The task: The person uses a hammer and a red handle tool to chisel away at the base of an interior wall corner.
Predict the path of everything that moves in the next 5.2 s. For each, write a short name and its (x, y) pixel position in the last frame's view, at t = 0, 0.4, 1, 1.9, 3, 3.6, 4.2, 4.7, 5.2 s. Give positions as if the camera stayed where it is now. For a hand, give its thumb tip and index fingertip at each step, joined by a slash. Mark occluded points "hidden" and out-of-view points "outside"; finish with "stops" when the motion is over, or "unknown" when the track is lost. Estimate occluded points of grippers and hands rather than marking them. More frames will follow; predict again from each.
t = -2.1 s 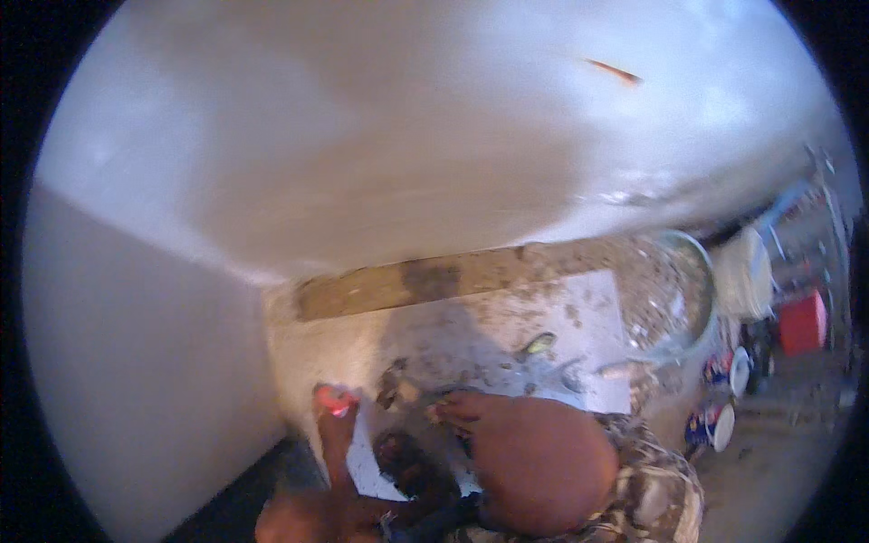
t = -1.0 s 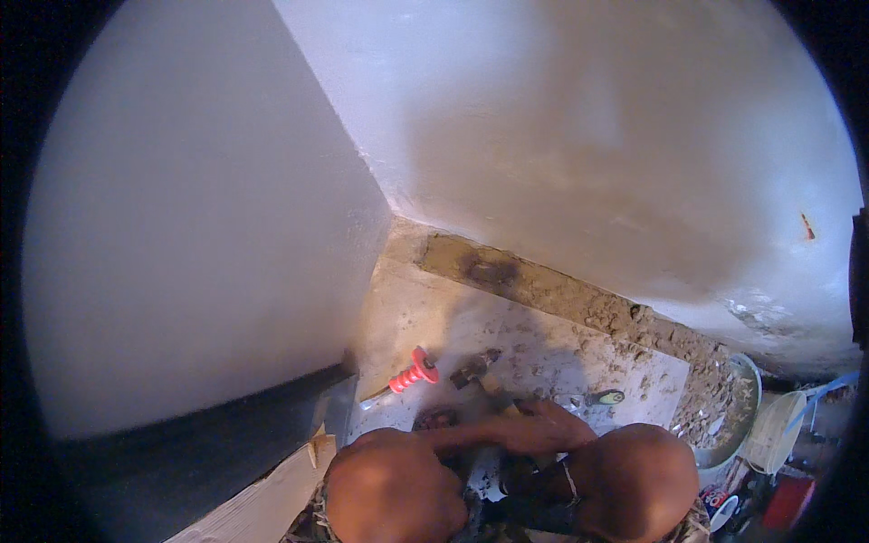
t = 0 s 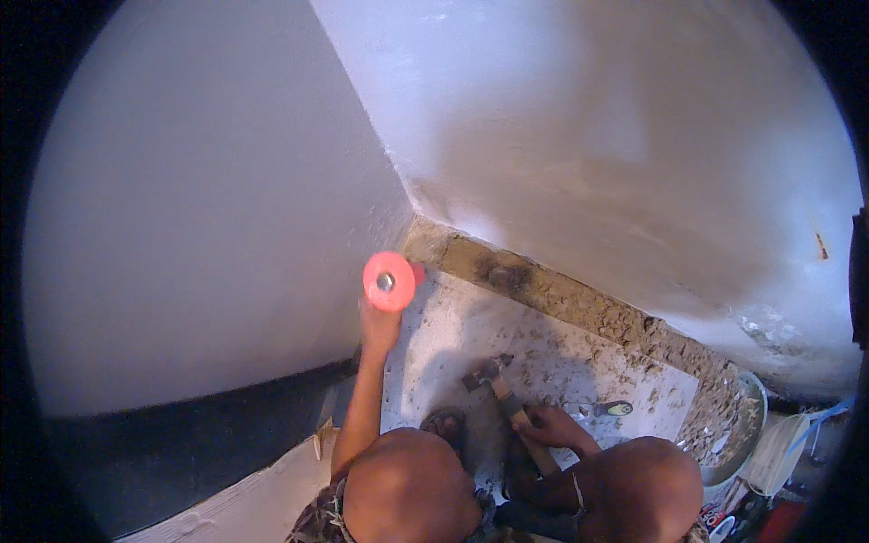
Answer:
chisel with red handle and guard: (388, 284) (451, 242) (479, 259) (411, 220) (419, 214) (421, 215) (422, 218) (413, 217) (418, 232)
ball-peen hammer with wooden handle: (511, 406) (511, 404) (515, 403) (512, 403) (557, 311) (488, 223) (475, 221) hidden (509, 231)
left hand: (403, 290)/(397, 282) (450, 248)/(444, 232) (487, 271)/(478, 247) (420, 230)/(413, 218) (426, 226)/(418, 211) (431, 224)/(424, 204) (435, 228)/(426, 210) (422, 230)/(416, 216) (429, 244)/(429, 235)
right hand: (518, 428)/(526, 422) (517, 425)/(522, 417) (524, 426)/(527, 416) (522, 429)/(518, 425) (563, 357)/(566, 338) (501, 260)/(508, 243) (494, 260)/(503, 234) (562, 53)/(548, 50) (517, 275)/(522, 258)

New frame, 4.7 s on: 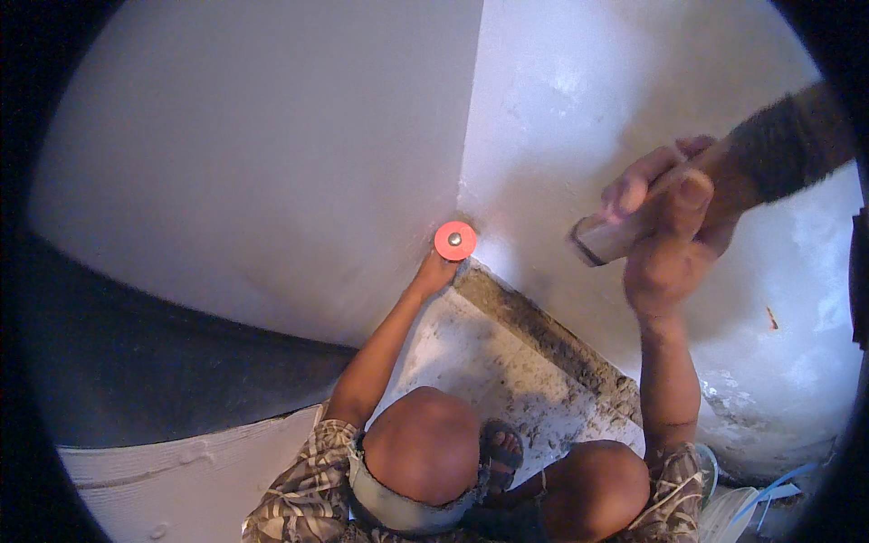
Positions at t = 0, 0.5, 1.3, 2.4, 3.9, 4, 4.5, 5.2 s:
chisel with red handle and guard: (455, 242) (453, 255) (464, 246) (508, 302) (511, 287) (512, 289) (508, 283) (506, 284)
ball-peen hammer with wooden handle: (774, 152) (540, 273) (611, 286) (654, 359) (545, 321) (542, 332) (540, 324) (542, 315)
left hand: (461, 255)/(458, 241) (461, 268)/(462, 261) (467, 257)/(467, 243) (515, 304)/(506, 291) (516, 296)/(509, 278) (516, 300)/(509, 277) (518, 292)/(506, 275) (513, 287)/(506, 270)
right hand: (643, 182)/(630, 167) (542, 306)/(545, 296) (595, 341)/(586, 320) (615, 376)/(616, 371) (547, 352)/(556, 339) (544, 362)/(551, 346) (539, 344)/(548, 343) (549, 333)/(548, 344)

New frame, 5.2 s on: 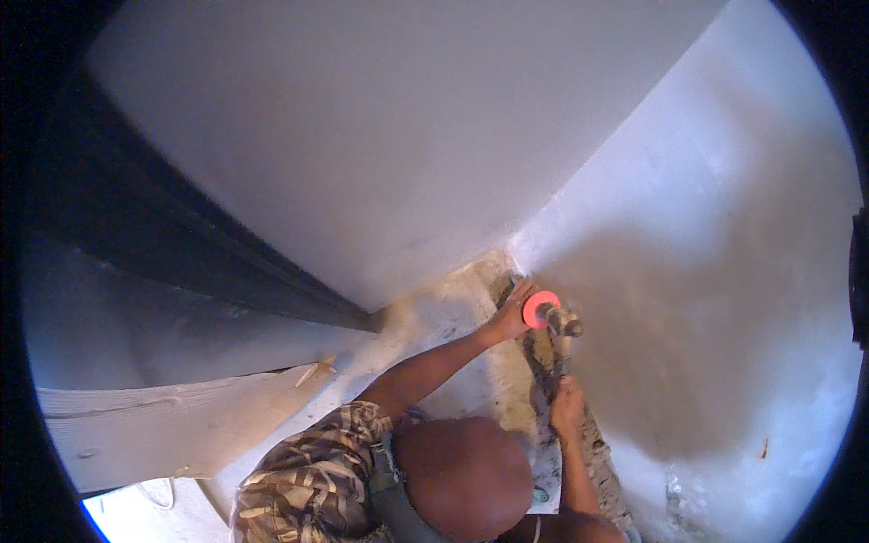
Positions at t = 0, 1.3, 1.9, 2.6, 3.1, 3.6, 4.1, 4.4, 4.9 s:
chisel with red handle and guard: (538, 308) (526, 282) (521, 278) (513, 269) (523, 330) (522, 274) (498, 251) (500, 258) (502, 266)
ball-peen hammer with wooden handle: (562, 353) (556, 344) (552, 328) (552, 316) (581, 358) (595, 382) (581, 371) (601, 372) (574, 319)
left hand: (542, 314)/(543, 295) (529, 293)/(530, 274) (527, 289)/(532, 272) (523, 285)/(529, 266) (519, 344)/(528, 326) (529, 289)/(532, 268) (497, 265)/(504, 252) (497, 271)/(508, 261) (503, 279)/(512, 262)
right hand: (563, 374)/(555, 382) (561, 362)/(552, 378) (561, 346)/(550, 361) (566, 337)/(566, 337) (596, 376)/(562, 392) (607, 402)/(571, 414) (591, 393)/(558, 396) (608, 397)/(575, 395) (575, 346)/(573, 341)

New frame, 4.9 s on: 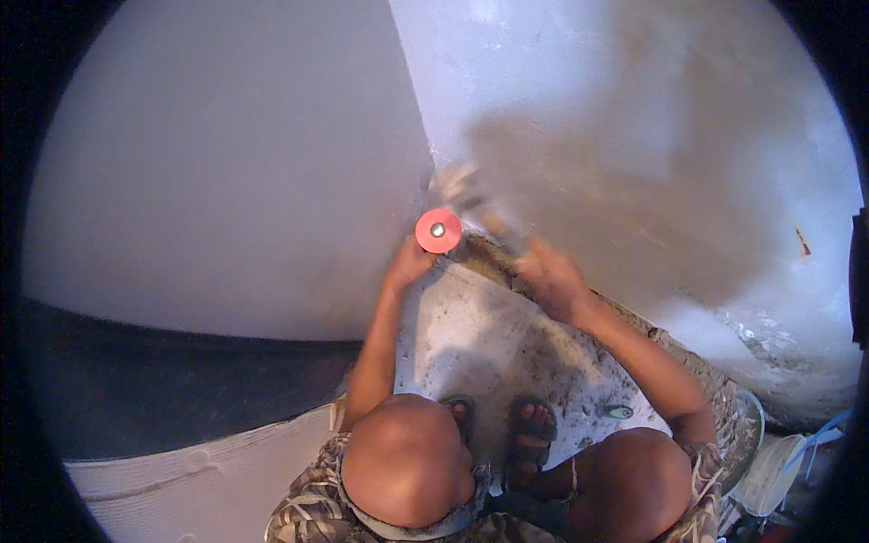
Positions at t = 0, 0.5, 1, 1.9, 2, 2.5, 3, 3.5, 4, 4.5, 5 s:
ball-peen hammer with wooden handle: (506, 236) (637, 161) (507, 241) (735, 158) (731, 203) (595, 164) (486, 252) (646, 212) (714, 105) (513, 241) (495, 254)
right hand: (520, 260)/(524, 255) (576, 236)/(546, 245) (517, 274)/(524, 275) (705, 207)/(618, 172) (581, 241)/(547, 203) (575, 219)/(562, 210) (502, 282)/(508, 279) (551, 234)/(540, 215) (682, 160)/(621, 150) (519, 269)/(521, 278) (511, 285)/(513, 272)

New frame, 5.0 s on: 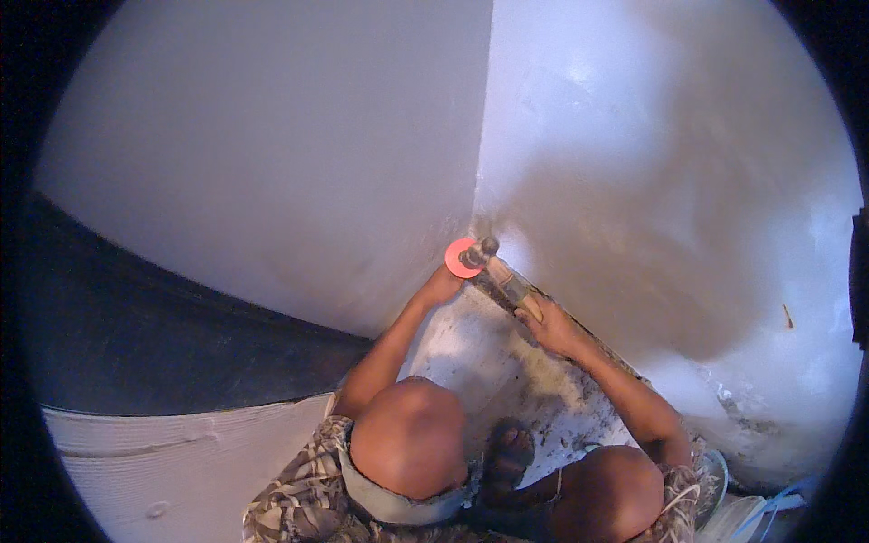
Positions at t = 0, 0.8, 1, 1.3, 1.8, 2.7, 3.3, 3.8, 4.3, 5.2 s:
chisel with red handle and guard: (462, 259) (460, 262) (466, 266) (465, 268) (456, 268) (461, 273) (467, 266) (482, 216) (467, 236) (468, 239)
ball-peen hammer with wooden handle: (513, 289) (515, 291) (609, 247) (644, 303) (538, 370) (488, 420) (489, 415) (487, 412) (484, 412) (586, 238)
left hand: (474, 269)/(481, 252) (470, 271)/(473, 254) (473, 277)/(476, 262) (472, 279)/(475, 263) (464, 276)/(465, 263) (469, 278)/(472, 264) (475, 276)/(475, 260) (491, 234)/(489, 222) (477, 247)/(478, 236) (475, 247)/(477, 233)
right hand: (523, 321)/(526, 309) (526, 323)/(535, 305) (589, 292)/(582, 285) (592, 286)/(575, 261) (532, 399)/(534, 401) (491, 450)/(494, 443) (489, 449)/(491, 443) (489, 440)/(491, 439) (493, 439)/(488, 439) (560, 271)/(572, 252)

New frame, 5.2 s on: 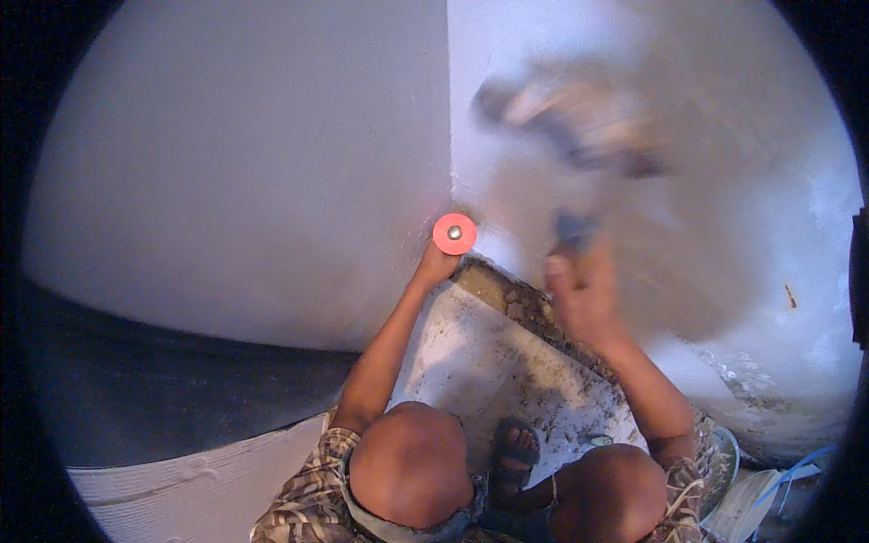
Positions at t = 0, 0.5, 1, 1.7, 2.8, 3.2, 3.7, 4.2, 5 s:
ball-peen hammer with wooden handle: (574, 225) (661, 175) (507, 245) (507, 262) (755, 143) (503, 265) (525, 250) (721, 135) (690, 233)
left hand: (462, 242)/(462, 228) (464, 245)/(463, 231) (468, 241)/(468, 223) (474, 251)/(472, 230) (458, 251)/(459, 238) (467, 253)/(467, 238) (469, 255)/(469, 240) (460, 258)/(461, 246) (459, 259)/(459, 247)
right hand: (550, 262)/(561, 241) (617, 238)/(620, 213) (517, 276)/(522, 267) (521, 289)/(526, 278) (662, 187)/(632, 166) (515, 300)/(520, 291) (525, 283)/(535, 268) (661, 186)/(617, 189) (547, 270)/(539, 251)

